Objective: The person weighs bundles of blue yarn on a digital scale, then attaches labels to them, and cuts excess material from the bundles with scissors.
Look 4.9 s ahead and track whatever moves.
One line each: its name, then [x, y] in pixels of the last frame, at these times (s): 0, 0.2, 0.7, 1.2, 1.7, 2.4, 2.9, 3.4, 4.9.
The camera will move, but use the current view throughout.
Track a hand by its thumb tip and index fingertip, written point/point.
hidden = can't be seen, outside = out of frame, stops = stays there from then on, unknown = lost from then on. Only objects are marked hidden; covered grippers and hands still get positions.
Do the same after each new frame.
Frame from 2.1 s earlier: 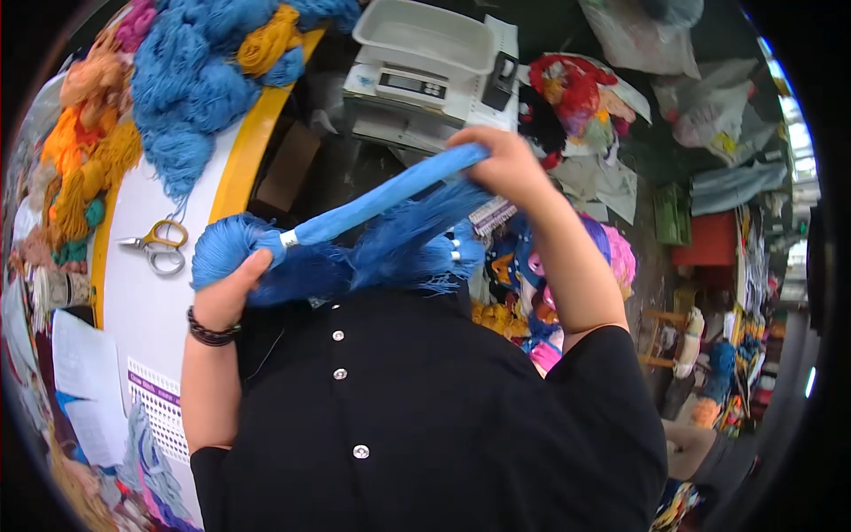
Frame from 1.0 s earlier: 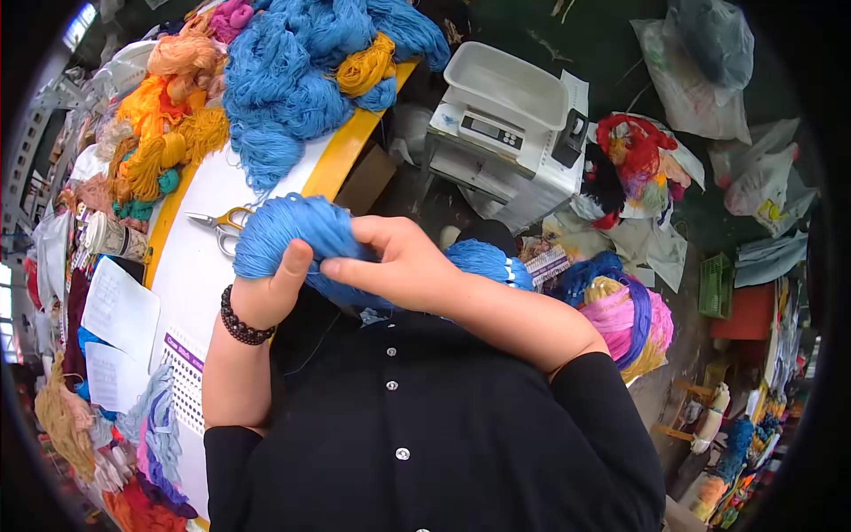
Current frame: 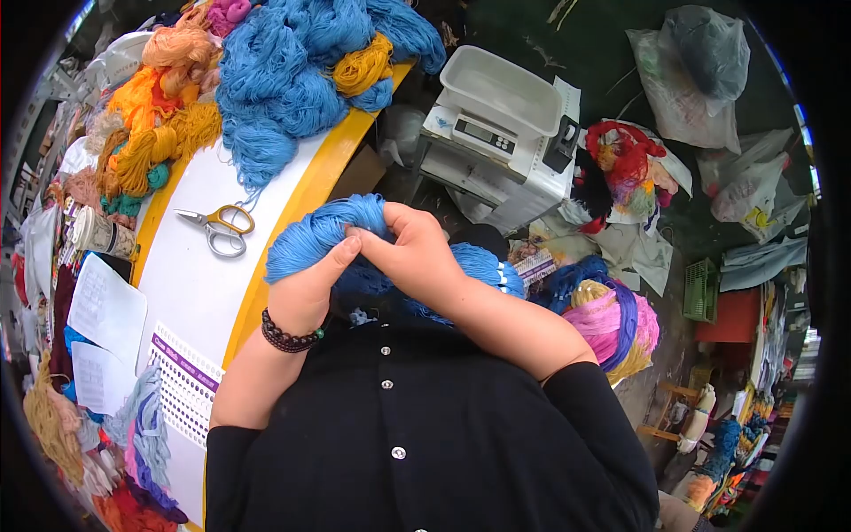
large blue yarn hank: [319, 237] [323, 243] [305, 252] [227, 238] [235, 256] [315, 236] [356, 274] [342, 265] [348, 269]
blue yarn bundle: hidden hidden [405, 201] [579, 203] [612, 250] [717, 207] [566, 87] [528, 45] [501, 98]
left hand: [354, 241]/[359, 230] [352, 245]/[359, 235] [318, 235]/[341, 238] [124, 216]/[123, 221] [145, 222]/[143, 217] [254, 171]/[258, 183] [331, 242]/[337, 253] [322, 240]/[329, 249] [359, 257]/[372, 245]
right hand: [355, 235]/[357, 233] [355, 248]/[352, 247] [411, 197]/[402, 209] [701, 198]/[695, 210] [724, 238]/[721, 243] [779, 172]/[771, 185] unknown

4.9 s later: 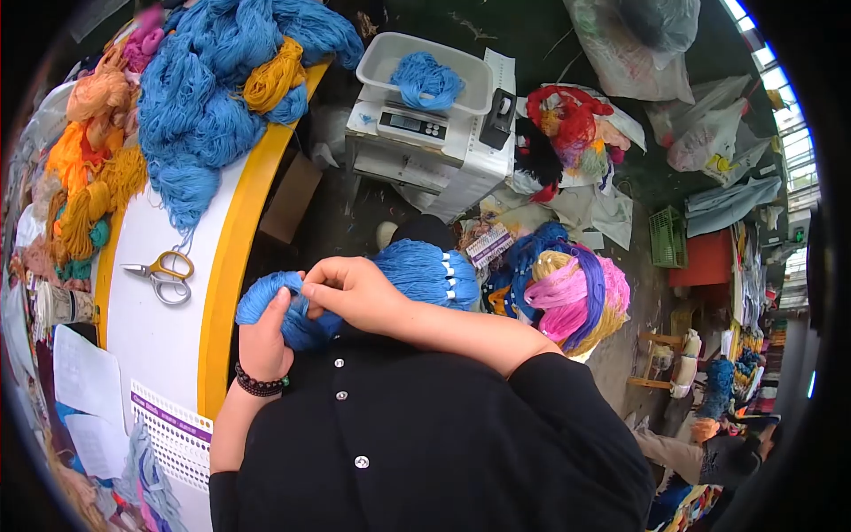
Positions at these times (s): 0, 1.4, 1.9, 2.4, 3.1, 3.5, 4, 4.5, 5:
large blue yarn hank: [279, 306] [309, 292] hidden hidden [297, 314] stops
left hand: [287, 292]/[299, 276] [264, 300]/[260, 301] unknown
right hand: [307, 290]/[308, 297] outside unknown

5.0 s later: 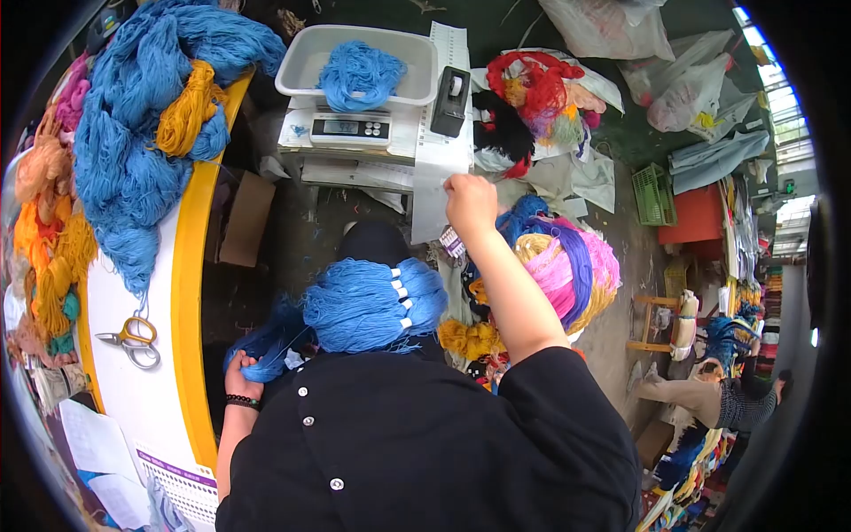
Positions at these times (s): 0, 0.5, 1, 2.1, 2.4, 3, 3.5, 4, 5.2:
large blue yarn hank: [266, 348] [236, 325] [215, 353] [216, 369] [213, 372] [263, 340] [265, 344] [267, 346] [269, 351]
thin bunch of blue yarn strands: hidden hidden hidden hidden [230, 346] [290, 248] [316, 90] outside hidden
white number label: hidden [246, 274] hidden [220, 291] [224, 292] [156, 150] hidden hidden hidden
left hand: [239, 349]/[241, 352] [242, 321]/[245, 304] [238, 344]/[240, 333] [243, 363]/[235, 336] [233, 365]/[235, 343] [225, 334]/[226, 340] unknown
right hand: [454, 190]/[452, 188] [275, 280]/[277, 257] [244, 339]/[241, 325] [238, 350]/[232, 289] [242, 353]/[234, 289] [218, 283]/[201, 146] unknown

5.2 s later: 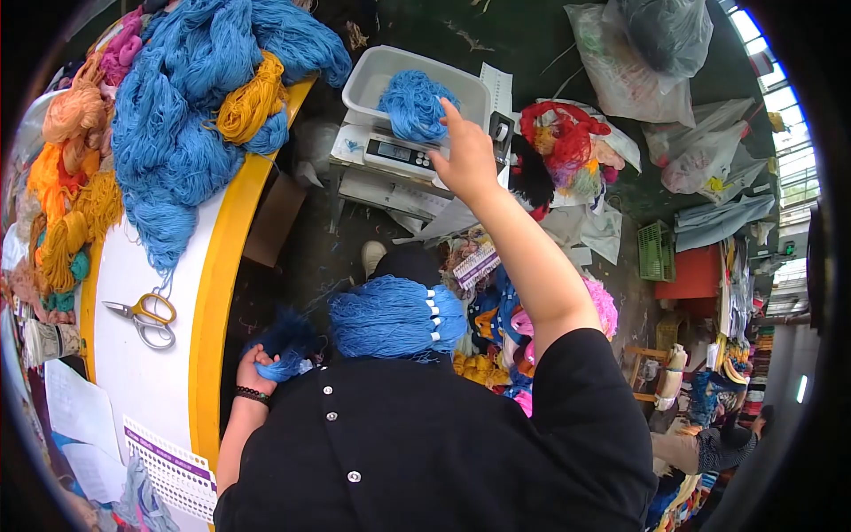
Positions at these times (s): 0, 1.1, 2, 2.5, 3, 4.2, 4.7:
large blue yarn hank: [285, 352] [237, 367] [225, 422] [237, 429] [241, 444] [214, 435] [221, 429]
blue yarn bundle: [416, 106] [341, 331] [268, 370] [308, 349] [300, 414] [266, 400] [273, 400]
white number label: hidden [163, 309] [223, 375] [268, 311] [222, 399] [274, 418] [284, 425]
left hand: [258, 345]/[257, 348] [232, 359]/[244, 341] [255, 424]/[249, 385] [197, 428]/[201, 392] [293, 473]/[297, 448] [264, 441]/[263, 452] [259, 428]/[269, 445]
right hand: [434, 153]/[447, 102] [296, 475]/[260, 290] [246, 428]/[232, 371] [296, 374]/[275, 303] [327, 452]/[245, 398] [273, 451]/[289, 437] [285, 443]/[286, 432]

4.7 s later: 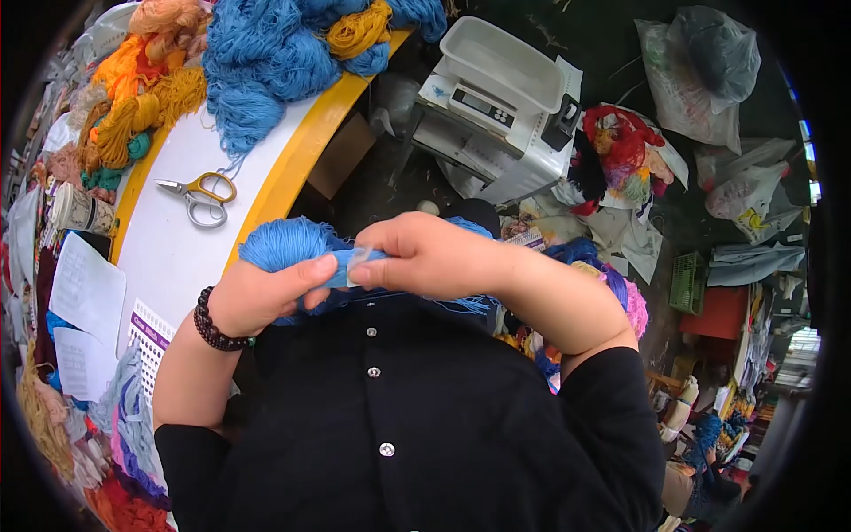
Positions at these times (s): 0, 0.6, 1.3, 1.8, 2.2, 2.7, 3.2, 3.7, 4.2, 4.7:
large blue yarn hank: [282, 250] [275, 276] [301, 253] [339, 230] [351, 212] [350, 209] [348, 209] [316, 201] [310, 220] [297, 221]
blue yarn bundle: [335, 263] [337, 254] [347, 249] [391, 233] [397, 215] [398, 212] [394, 214] [366, 210] [352, 216] [344, 222]
white number label: [356, 263] [348, 265] [365, 251] [381, 239] [375, 222] [378, 219] [375, 221] [358, 198] [347, 202] [346, 219]
piece of clear tape: hidden hidden hidden hidden hidden [568, 134] [561, 141] [390, 177] [348, 197] [346, 218]
left hand: [332, 251]/[327, 288] [334, 263]/[340, 252] [359, 259]/[358, 259] [373, 241]/[368, 244] [369, 221]/[365, 219] [370, 217]/[366, 213] [367, 218]/[363, 217] [347, 197]/[346, 199] [332, 200]/[338, 218] [335, 210]/[349, 214]
right hand: [352, 282]/[353, 278] [354, 277]/[347, 241] [373, 241]/[372, 238] [449, 175]/[448, 156] [575, 127]/[577, 131] [570, 128]/[571, 131] [563, 140]/[567, 143] [405, 195]/[401, 188] [363, 212]/[358, 187] [360, 222]/[353, 197]

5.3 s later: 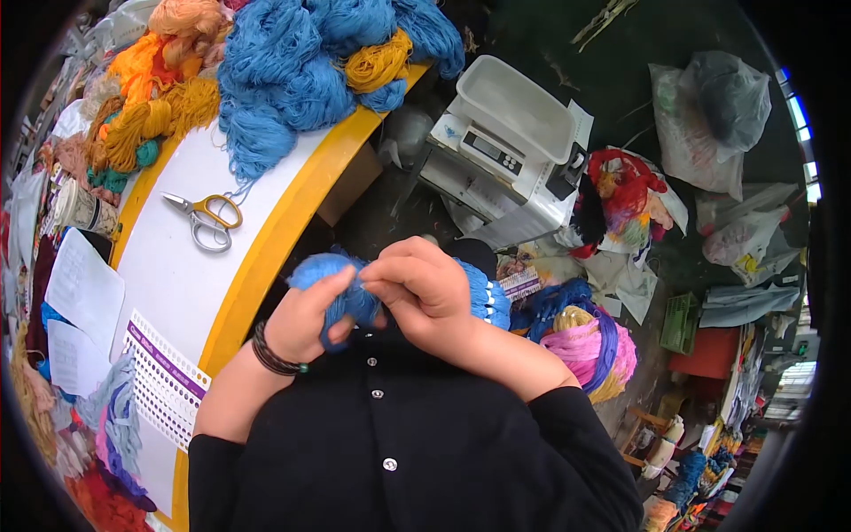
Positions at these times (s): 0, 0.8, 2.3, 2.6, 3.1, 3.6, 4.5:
large blue yarn hank: [326, 286] [286, 308] [277, 349] [297, 322] [285, 293] [321, 297] [304, 282]
blue yarn bundle: [356, 286] [369, 289] [366, 352] [456, 291] [570, 324] [464, 302] hidden
white number label: [357, 282] [360, 291] [359, 357] [343, 320] [509, 319] [494, 298] hidden
left hand: [346, 269]/[367, 288] [348, 304]/[347, 299] [345, 354]/[338, 351] [315, 338]/[322, 316] [297, 330]/[329, 265] [269, 239]/[324, 239] [309, 286]/[320, 282]
right hand: [374, 287]/[370, 277] [371, 297]/[386, 227] [369, 392]/[378, 383] [546, 271]/[538, 245] [677, 303]/[665, 290] [516, 293]/[524, 273] [328, 290]/[325, 292]

